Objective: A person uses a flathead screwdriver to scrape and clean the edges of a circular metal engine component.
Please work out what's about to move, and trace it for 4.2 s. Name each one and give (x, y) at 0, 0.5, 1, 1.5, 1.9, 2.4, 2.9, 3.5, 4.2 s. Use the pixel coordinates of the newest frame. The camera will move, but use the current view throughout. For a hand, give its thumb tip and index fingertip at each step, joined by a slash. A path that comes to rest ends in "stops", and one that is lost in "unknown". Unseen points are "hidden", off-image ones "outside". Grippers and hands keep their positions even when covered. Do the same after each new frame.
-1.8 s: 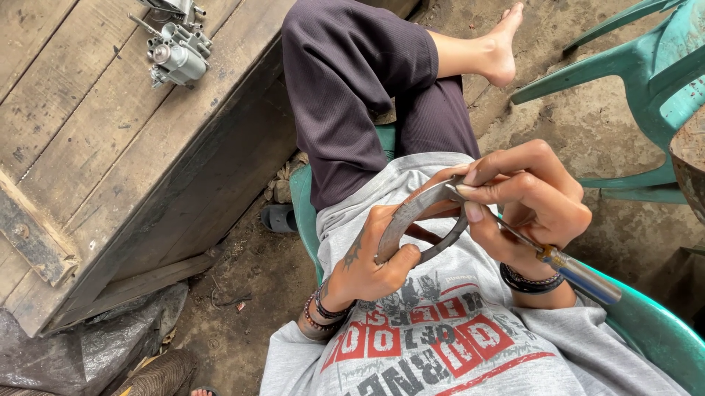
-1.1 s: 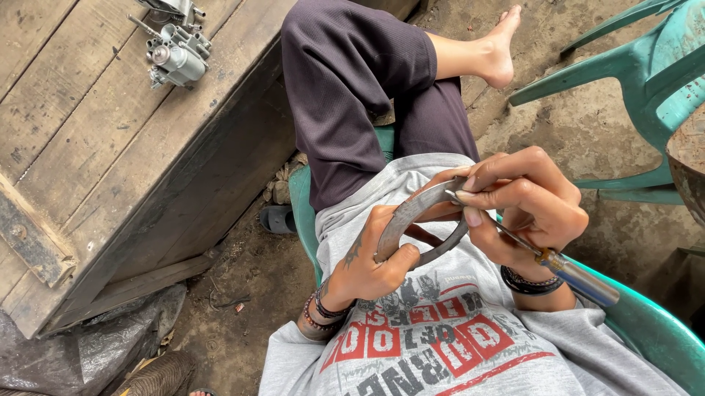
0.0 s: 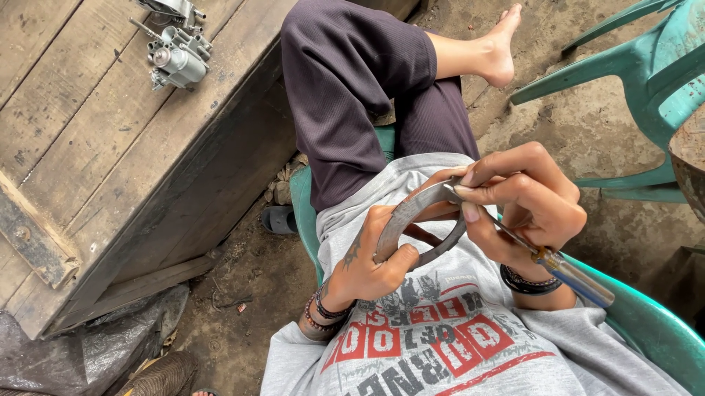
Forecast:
blue-handled flathead screwdriver: (539, 253) (538, 253) (532, 254) (540, 259) (576, 238) (560, 237) (528, 256) (522, 256) (522, 253)
left hand: (403, 248)/(407, 206) (403, 247)/(408, 208) (402, 244)/(401, 206) (406, 241)/(402, 213) (410, 237)/(440, 157) (409, 227)/(435, 158) (422, 225)/(453, 160) (414, 224)/(438, 172) (405, 225)/(429, 173)
right hand: (466, 194)/(465, 195) (463, 196)/(464, 198) (457, 197)/(459, 200) (460, 201)/(463, 212) (516, 189)/(511, 185) (494, 192)/(491, 187) (458, 210)/(457, 206) (451, 204)/(451, 201) (446, 203)/(445, 200)

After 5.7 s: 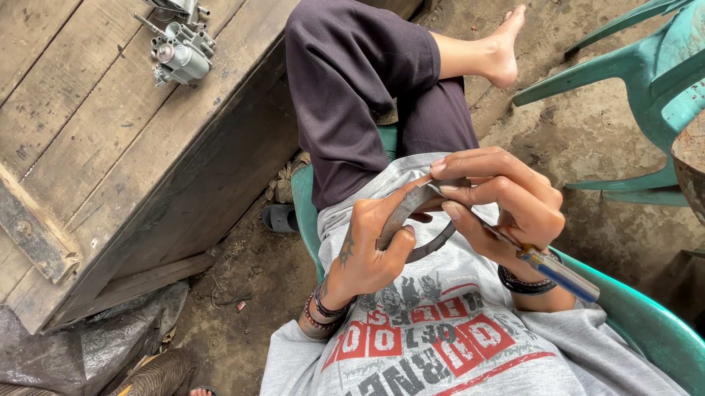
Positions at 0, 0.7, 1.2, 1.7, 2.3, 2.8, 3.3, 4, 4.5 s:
gray metal clutch ring: (422, 220) (422, 219) (420, 219) (423, 223) (422, 225) (411, 207) (406, 212) (409, 215) (429, 219)
blue-handled flathead screwdriver: (521, 249) (525, 247) (525, 248) (538, 254) (570, 241) (559, 237) (556, 233) (509, 243) (524, 226)
left hand: (406, 227)/(433, 174) (405, 227)/(431, 171) (404, 224)/(411, 178) (409, 230)/(430, 186) (395, 235)/(395, 188) (393, 217)/(424, 156) (392, 205)/(426, 153) (383, 210)/(435, 174) (422, 299)/(429, 164)
right hand: (446, 202)/(454, 201) (446, 199)/(453, 202) (442, 195)/(449, 203) (452, 204)/(460, 212) (511, 198)/(505, 193) (497, 195)/(492, 190) (497, 189)/(495, 183) (430, 225)/(430, 220) (480, 206)/(470, 206)

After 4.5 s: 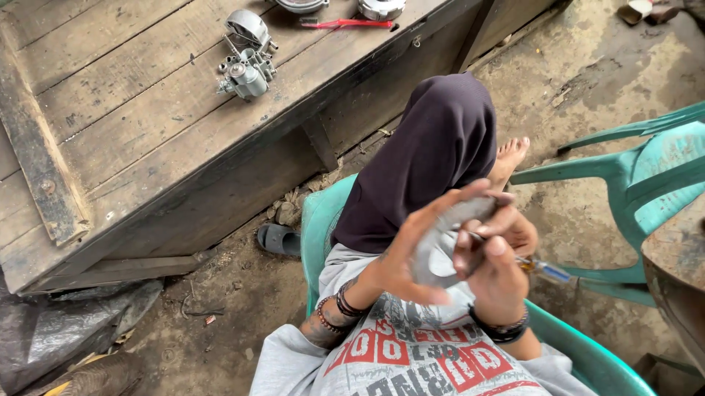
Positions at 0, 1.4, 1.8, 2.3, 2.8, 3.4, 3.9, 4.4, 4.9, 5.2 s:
gray metal clutch ring: (452, 241) (467, 237) (469, 243) (470, 242) (468, 240) (472, 244) (474, 244) (469, 238) (471, 243) (471, 245)
blue-handled flathead screwdriver: (527, 262) (579, 271) (570, 270) (573, 267) (571, 269) (567, 272) (575, 271) (572, 265) (582, 263) (586, 263)
left hand: (440, 302)/(464, 194) (456, 252)/(495, 194) (454, 260)/(499, 189) (460, 261)/(498, 191) (461, 260)/(495, 190) (461, 262)/(503, 197) (462, 262)/(504, 201) (461, 255)/(498, 197) (466, 273)/(501, 199) (468, 272)/(503, 202)
right hand: (494, 239)/(483, 240) (505, 223)/(503, 215) (496, 222)/(501, 217) (495, 219)/(503, 217) (492, 218)/(500, 219) (492, 225)/(502, 220) (507, 225)/(516, 217) (491, 226)/(504, 222) (497, 230)/(516, 230) (498, 227)/(520, 230)

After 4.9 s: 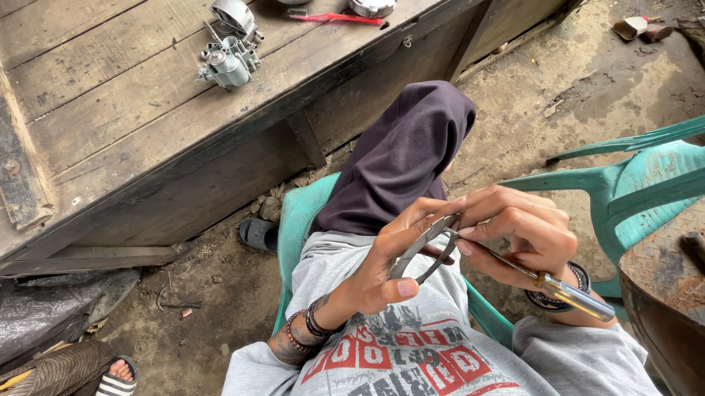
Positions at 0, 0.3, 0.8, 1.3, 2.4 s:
left hand: (412, 282)/(460, 206) (414, 282)/(463, 209) (414, 275)/(462, 207) (416, 272)/(463, 214) (413, 265)/(461, 208)

